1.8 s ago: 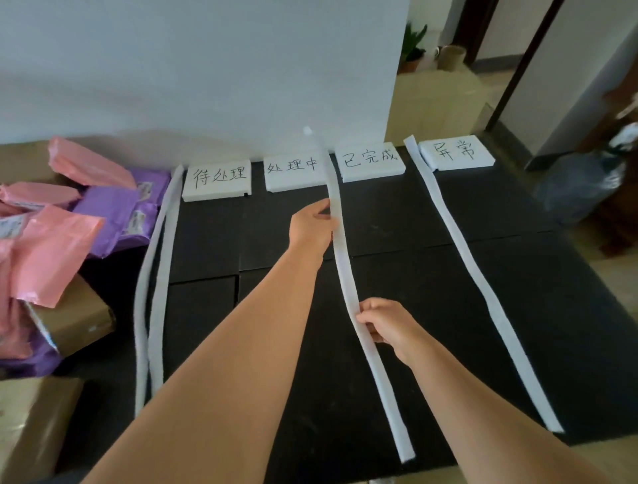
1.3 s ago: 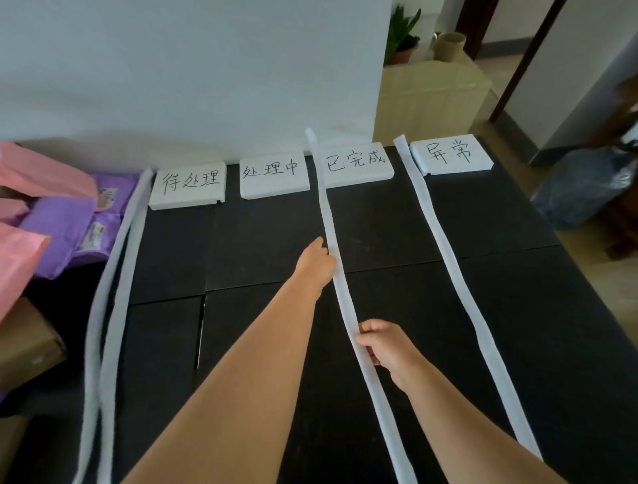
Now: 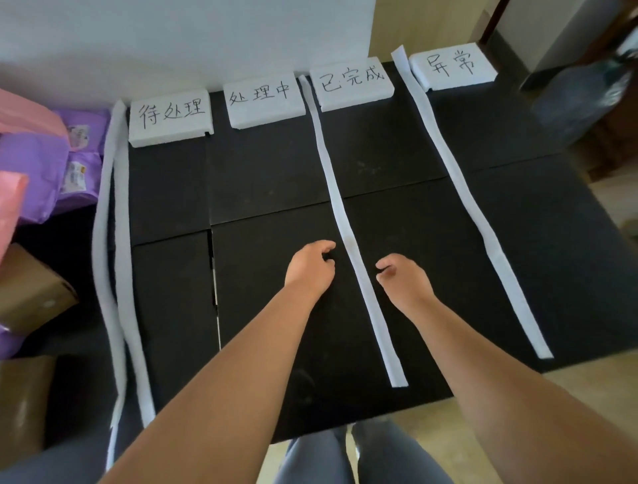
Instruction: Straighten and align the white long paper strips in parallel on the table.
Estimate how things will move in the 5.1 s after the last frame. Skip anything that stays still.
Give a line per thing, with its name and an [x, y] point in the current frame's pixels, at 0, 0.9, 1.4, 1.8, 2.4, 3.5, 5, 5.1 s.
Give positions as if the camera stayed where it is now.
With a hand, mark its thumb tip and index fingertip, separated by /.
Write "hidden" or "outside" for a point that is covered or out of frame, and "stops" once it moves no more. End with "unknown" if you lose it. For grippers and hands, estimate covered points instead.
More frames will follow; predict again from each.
white paper strip: [339, 212] [344, 224] [344, 230] [346, 232] [345, 218] stops
white paper strip: [124, 264] [124, 264] [124, 264] [124, 264] [124, 264] [127, 293] [242, 266] [243, 259]
left hand: [327, 259]/[331, 238] [362, 299]/[360, 264] [348, 322]/[366, 285] [339, 323]/[355, 285] [180, 369]/[182, 322] [94, 341]/[105, 311] [184, 188]/[175, 151] [187, 178]/[176, 143]
right hand: [382, 271]/[378, 260] [385, 338]/[376, 310] [389, 340]/[380, 321] [392, 351]/[381, 322] [296, 336]/[289, 317] [157, 367]/[162, 361] [247, 316]/[237, 316] [246, 306]/[238, 302]

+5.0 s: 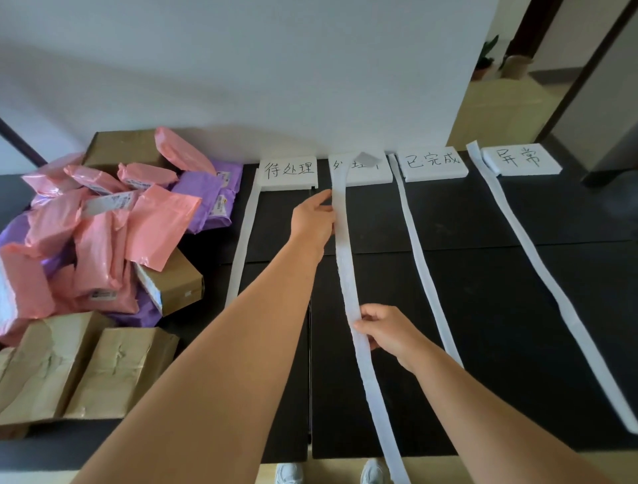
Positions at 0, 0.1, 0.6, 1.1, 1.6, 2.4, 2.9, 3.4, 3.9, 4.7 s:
white paper strip: [348, 284] [348, 279] [330, 273] [336, 274] [323, 272] [326, 275] [328, 280] [333, 284] [334, 282] [337, 278]
left hand: [329, 217]/[325, 192] [329, 211]/[324, 187] [320, 242]/[313, 228] [327, 268]/[331, 258] [316, 274]/[319, 263] [306, 308]/[312, 289] [331, 347]/[339, 321] [333, 348]/[340, 322] [314, 346]/[340, 321] [305, 314]/[325, 281]
right hand: [353, 323]/[347, 320] [352, 315]/[347, 310] [341, 308]/[343, 292] [336, 308]/[344, 294] [333, 313]/[337, 296] [352, 328]/[352, 313] [363, 386]/[362, 368] [351, 392]/[355, 371] [344, 389]/[341, 347] [355, 328]/[344, 322]

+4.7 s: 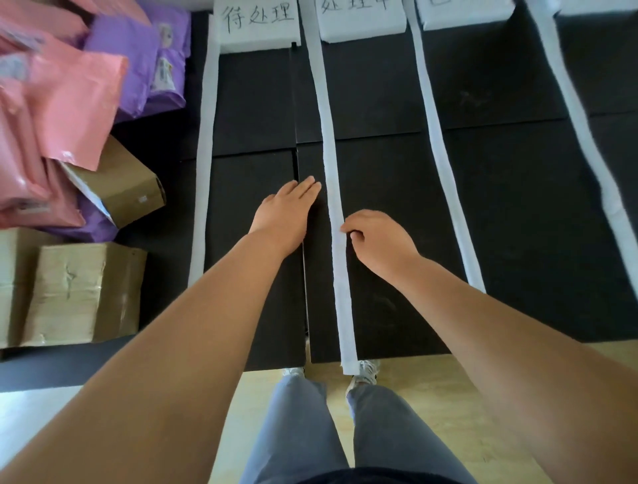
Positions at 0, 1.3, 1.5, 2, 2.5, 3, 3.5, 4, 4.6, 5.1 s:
white paper strip: [202, 180] [202, 180] [202, 180] [202, 180] [202, 180] [202, 180] [202, 180] [232, 193] [227, 188] [234, 186]
left hand: [293, 216]/[315, 174] [295, 98]/[303, 73] [293, 78]/[303, 57] [308, 63]/[314, 45] [279, 82]/[293, 54] [201, 155]/[205, 123] [175, 219]/[171, 185] [177, 239]/[179, 220] [188, 223]/[187, 213] [182, 210]/[190, 194]
right hand: [354, 229]/[340, 224] [327, 89]/[321, 73] [327, 86]/[320, 74] [330, 90]/[322, 79] [328, 91]/[319, 73] [303, 108]/[293, 74] [230, 191]/[228, 167] [198, 274]/[212, 245] [204, 263]/[207, 247] [206, 258]/[214, 245]

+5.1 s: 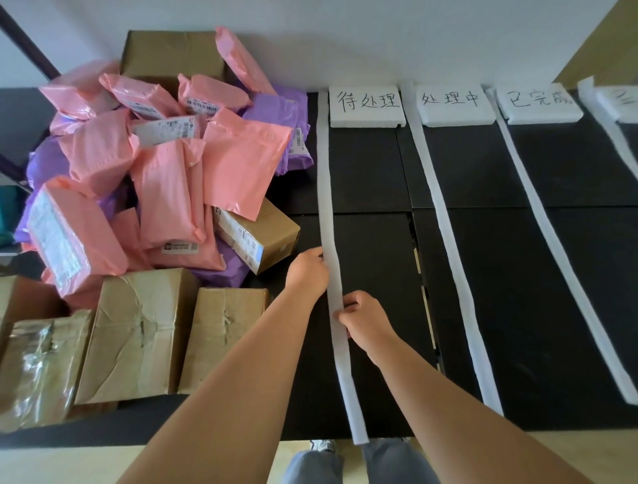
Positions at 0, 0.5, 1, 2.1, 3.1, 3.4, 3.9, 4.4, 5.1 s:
left hand: [320, 263]/[320, 247] [315, 272]/[319, 255] [328, 319]/[332, 290] [316, 302]/[328, 275] [280, 148]/[293, 131] [287, 116]/[295, 88] [290, 120]/[295, 97] [288, 117]/[295, 95] [284, 142]/[293, 113]
right hand: [335, 311]/[339, 298] [335, 304]/[343, 292] [345, 352]/[342, 340] [347, 347]/[340, 331] [344, 196]/[340, 186] [327, 159]/[329, 136] [323, 161]/[319, 136] [333, 175]/[323, 160] [330, 221]/[324, 193]

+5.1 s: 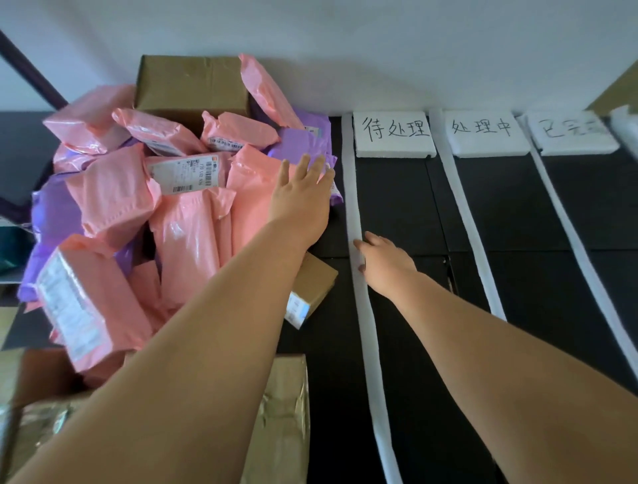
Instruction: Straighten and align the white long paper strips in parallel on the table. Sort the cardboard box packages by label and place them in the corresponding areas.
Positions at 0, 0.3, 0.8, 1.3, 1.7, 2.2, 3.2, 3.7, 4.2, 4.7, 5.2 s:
white paper strip: [360, 279] [364, 309] stops
small cardboard box with label: [279, 419] [279, 419] [279, 419] [279, 419] [274, 402] [301, 439] [299, 413] [279, 418] [228, 380] [288, 422] [283, 459]
left hand: [320, 191]/[331, 157] [334, 237]/[343, 198] [295, 336]/[297, 288] outside/[229, 459] outside/[230, 466] outside/[234, 459] outside/[230, 460] outside outside/[75, 459] outside outside
right hand: [363, 268]/[355, 236] [385, 291]/[382, 261] [353, 348]/[355, 311] [297, 454]/[313, 397] [284, 482]/[298, 436] [320, 461]/[332, 432] outside/[340, 469] outside outside outside outside

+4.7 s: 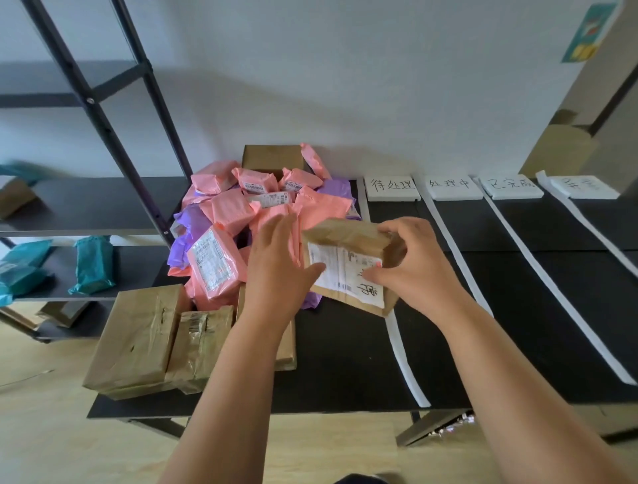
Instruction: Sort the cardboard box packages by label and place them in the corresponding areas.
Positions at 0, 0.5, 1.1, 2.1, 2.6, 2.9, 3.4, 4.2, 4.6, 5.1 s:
small cardboard box with label: [351, 264] [353, 269] [337, 223] [490, 266] outside outside outside outside outside outside
left hand: [322, 262]/[288, 205] [340, 286]/[335, 226] [317, 226]/[300, 223] [447, 255]/[445, 249] outside outside outside outside outside/[632, 200] outside/[626, 195]
right hand: [364, 274]/[375, 229] [365, 274]/[356, 222] [366, 240]/[369, 217] [514, 290]/[526, 262] outside outside outside outside outside outside

